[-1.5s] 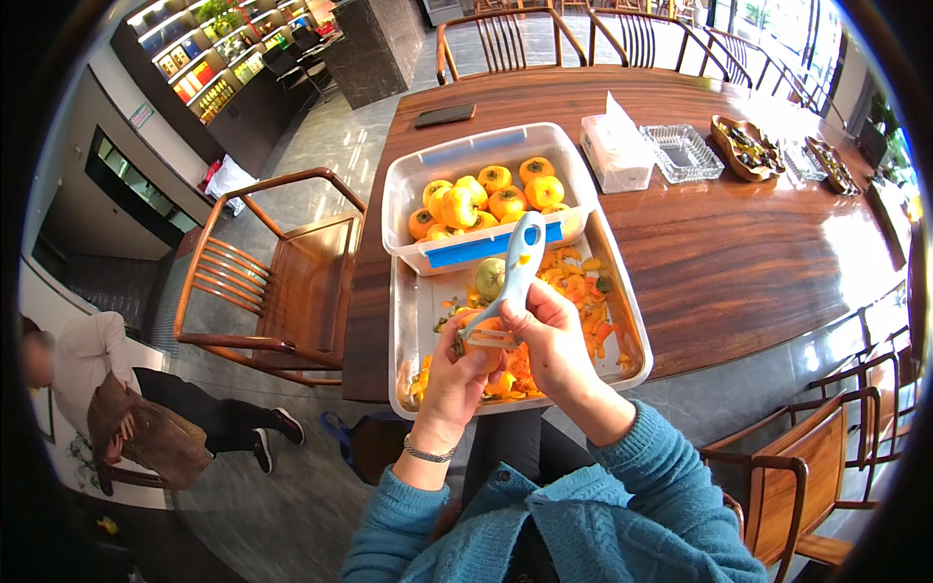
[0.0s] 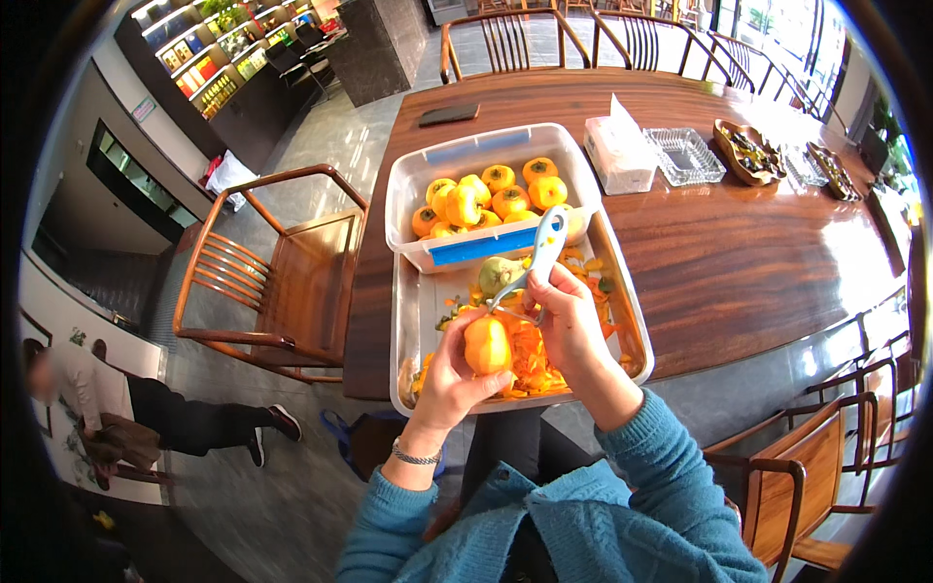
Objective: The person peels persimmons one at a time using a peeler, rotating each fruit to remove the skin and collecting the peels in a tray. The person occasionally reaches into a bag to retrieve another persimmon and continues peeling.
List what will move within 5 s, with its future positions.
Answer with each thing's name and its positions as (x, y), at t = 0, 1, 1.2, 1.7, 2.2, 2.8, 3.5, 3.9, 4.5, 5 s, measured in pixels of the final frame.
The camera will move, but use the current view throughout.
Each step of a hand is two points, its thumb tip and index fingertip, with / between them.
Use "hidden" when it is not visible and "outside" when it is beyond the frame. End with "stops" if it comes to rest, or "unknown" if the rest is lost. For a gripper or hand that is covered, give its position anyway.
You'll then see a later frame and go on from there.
light blue peeler: (538, 262) (564, 257) (555, 258) (554, 270) (551, 256) (518, 282) (534, 276) (530, 270) (550, 265) (559, 263)
left hand: (507, 376)/(483, 316) (474, 348)/(478, 305) (483, 342)/(476, 304) (511, 378)/(489, 319) (474, 346)/(476, 304) (515, 370)/(495, 317) (508, 375)/(489, 321) (520, 381)/(491, 321) (508, 372)/(486, 319) (488, 348)/(480, 308)
right hand: (529, 272)/(520, 266) (555, 261)/(543, 261) (544, 274)/(534, 266) (544, 272)/(538, 270) (534, 274)/(529, 274) (505, 303)/(498, 289) (524, 292)/(516, 280) (522, 290)/(516, 279) (534, 282)/(528, 272) (547, 280)/(534, 270)

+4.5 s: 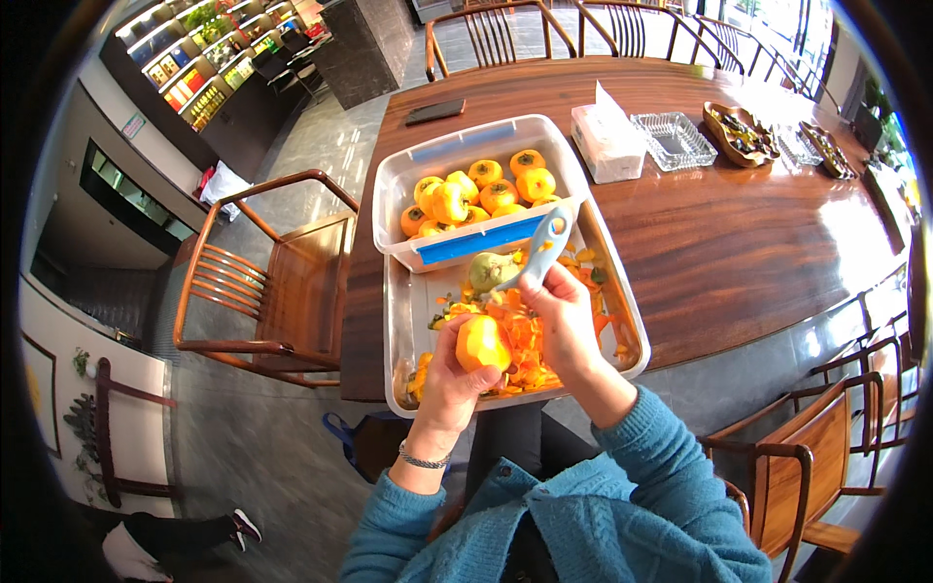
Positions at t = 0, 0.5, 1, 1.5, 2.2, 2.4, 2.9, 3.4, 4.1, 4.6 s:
light blue peeler: (538, 258) (546, 256) (536, 257) (546, 256) (542, 261) (500, 291) (518, 276) (543, 256) (510, 279) (501, 284)
left hand: (500, 369)/(477, 316) (478, 345)/(470, 305) (478, 348)/(478, 312) (496, 368)/(471, 319) (501, 366)/(470, 315) (505, 361)/(478, 316) (493, 365)/(471, 313) (468, 352)/(462, 306) (500, 371)/(471, 313) (501, 364)/(468, 308)
right hand: (522, 276)/(516, 267) (534, 274)/(521, 264) (524, 277)/(513, 267) (532, 271)/(525, 260) (530, 276)/(524, 271) (489, 321)/(481, 310) (508, 298)/(499, 290) (530, 276)/(520, 265) (498, 306)/(492, 296) (491, 314)/(483, 308)

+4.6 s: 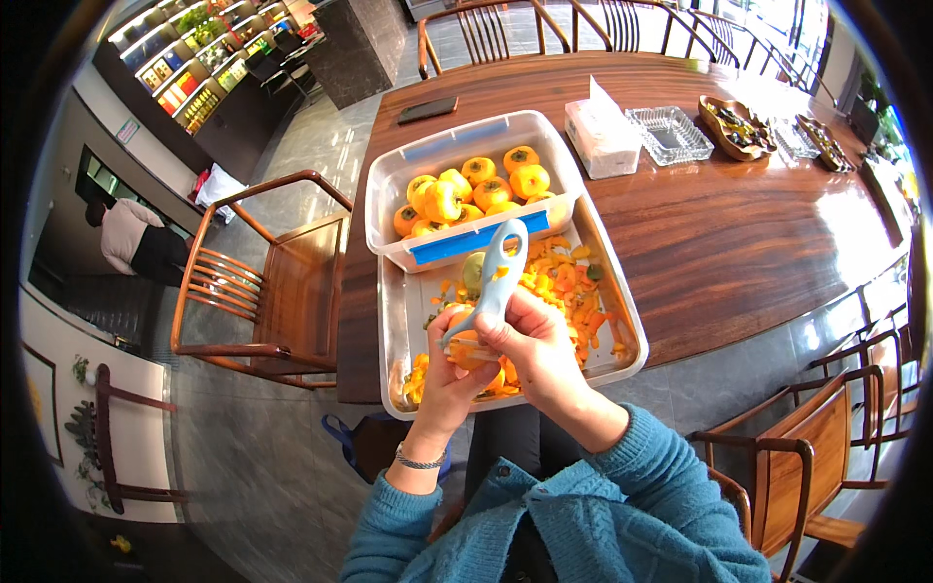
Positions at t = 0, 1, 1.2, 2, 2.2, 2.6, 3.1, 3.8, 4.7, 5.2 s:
light blue peeler: (494, 284) (529, 268) (502, 290) (493, 288) (498, 276) (531, 252) (559, 255) (529, 270) (500, 275) (499, 311)
left hand: (497, 364)/(462, 308) (419, 324)/(463, 306) (425, 322)/(472, 309) (429, 317)/(475, 308) (436, 319)/(472, 309) (425, 326)/(462, 314) (466, 328)/(478, 305) (498, 359)/(470, 311) (497, 360)/(470, 311) (471, 342)/(472, 311)
right hand: (484, 314)/(477, 309) (516, 289)/(509, 289) (488, 319)/(481, 310) (476, 319)/(471, 303) (486, 302)/(481, 294) (521, 275)/(522, 272) (563, 259)/(553, 256) (528, 282)/(517, 281) (492, 306)/(484, 290) (480, 336)/(481, 317)

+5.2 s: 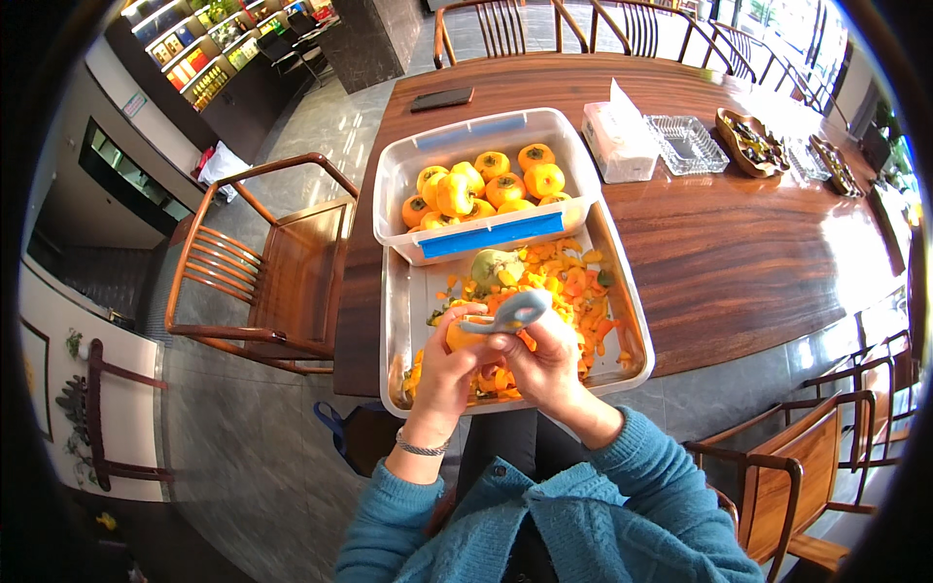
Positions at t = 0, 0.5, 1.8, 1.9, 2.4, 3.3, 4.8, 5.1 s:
light blue peeler: (510, 313) (566, 265) (517, 305) (516, 309) (575, 262) (544, 282) (563, 268) (557, 263)
orange persimmon: (469, 334) (474, 335) (467, 351) (466, 353) (481, 356) (461, 336) (472, 343) (479, 345)
left hand: (478, 344)/(480, 310) (472, 348)/(468, 302) (503, 368)/(478, 321) (500, 372)/(480, 326) (492, 379)/(486, 327) (493, 357)/(453, 302) (483, 372)/(478, 312) (484, 374)/(479, 310)
right hand: (488, 338)/(492, 319) (550, 286)/(541, 279) (503, 341)/(493, 314) (501, 350)/(490, 325) (557, 277)/(550, 270) (525, 309)/(515, 300) (548, 287)/(541, 278) (541, 281)/(531, 278)

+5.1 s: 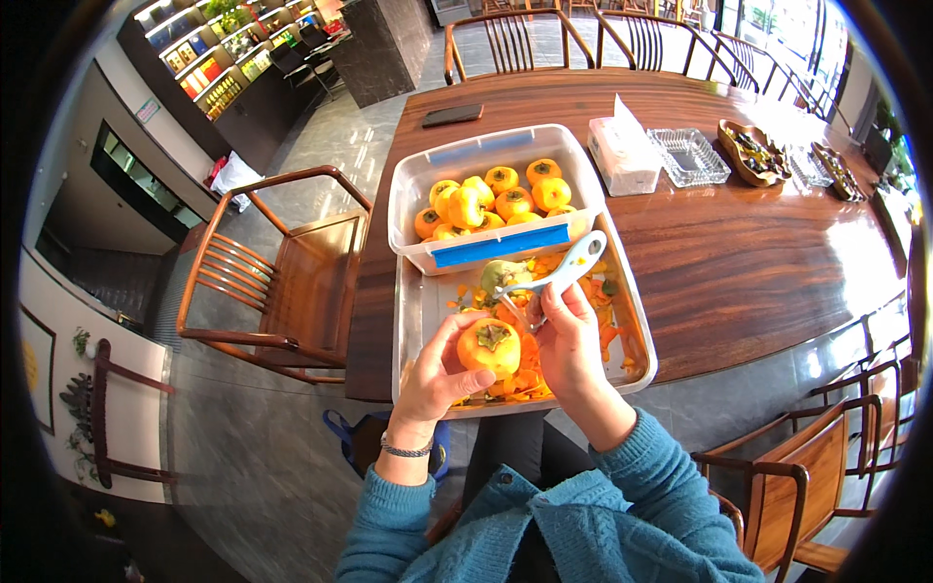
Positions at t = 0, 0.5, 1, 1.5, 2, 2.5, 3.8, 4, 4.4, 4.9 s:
light blue peeler: (563, 271) (555, 282) (531, 305) (547, 306) (551, 291) (532, 300) stops
orange persimmon: (488, 348) (493, 345) (474, 350) (478, 343) (472, 338) (478, 341) (466, 337) (475, 338) (468, 215) (488, 204)
left hand: (492, 375)/(489, 316) (522, 370)/(477, 310) (505, 364)/(478, 317) (460, 342)/(484, 318) (447, 338)/(475, 318) (461, 341)/(481, 315) (473, 364)/(466, 306) (482, 368)/(472, 302) (488, 229)/(471, 188) (311, 337)/(293, 316)
right hand: (547, 288)/(538, 285) (527, 301)/(528, 281) (513, 339)/(504, 318) (518, 328)/(518, 315) (530, 316)/(523, 295) (509, 332)/(506, 309) (547, 333)/(554, 306) (527, 341)/(522, 305) (578, 319)/(573, 304) (547, 346)/(533, 333)

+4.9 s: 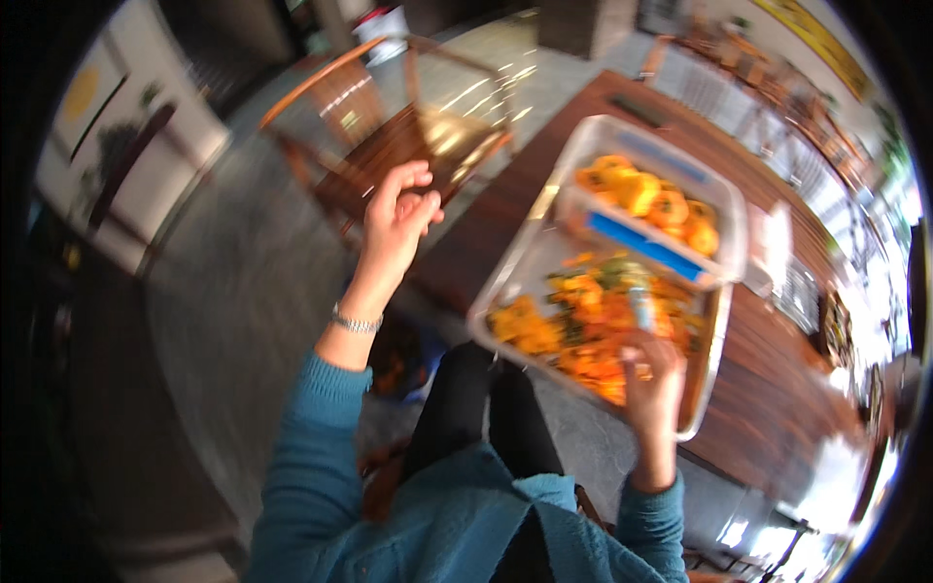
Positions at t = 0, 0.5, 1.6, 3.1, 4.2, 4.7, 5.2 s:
orange persimmon: hidden hidden hidden (468, 265) (581, 298) (588, 307) (592, 313)
left hand: (434, 201)/(427, 170) (363, 333)/(364, 332) (413, 364)/(409, 364) (440, 244)/(466, 233) (587, 336)/(586, 261) (579, 321)/(593, 276) (589, 323)/(599, 280)
right hand: (631, 357)/(630, 338) (553, 266)/(546, 247) (523, 282)/(544, 273) (472, 324)/(490, 247) (606, 322)/(615, 314) (620, 330)/(628, 318) (614, 326)/(622, 326)

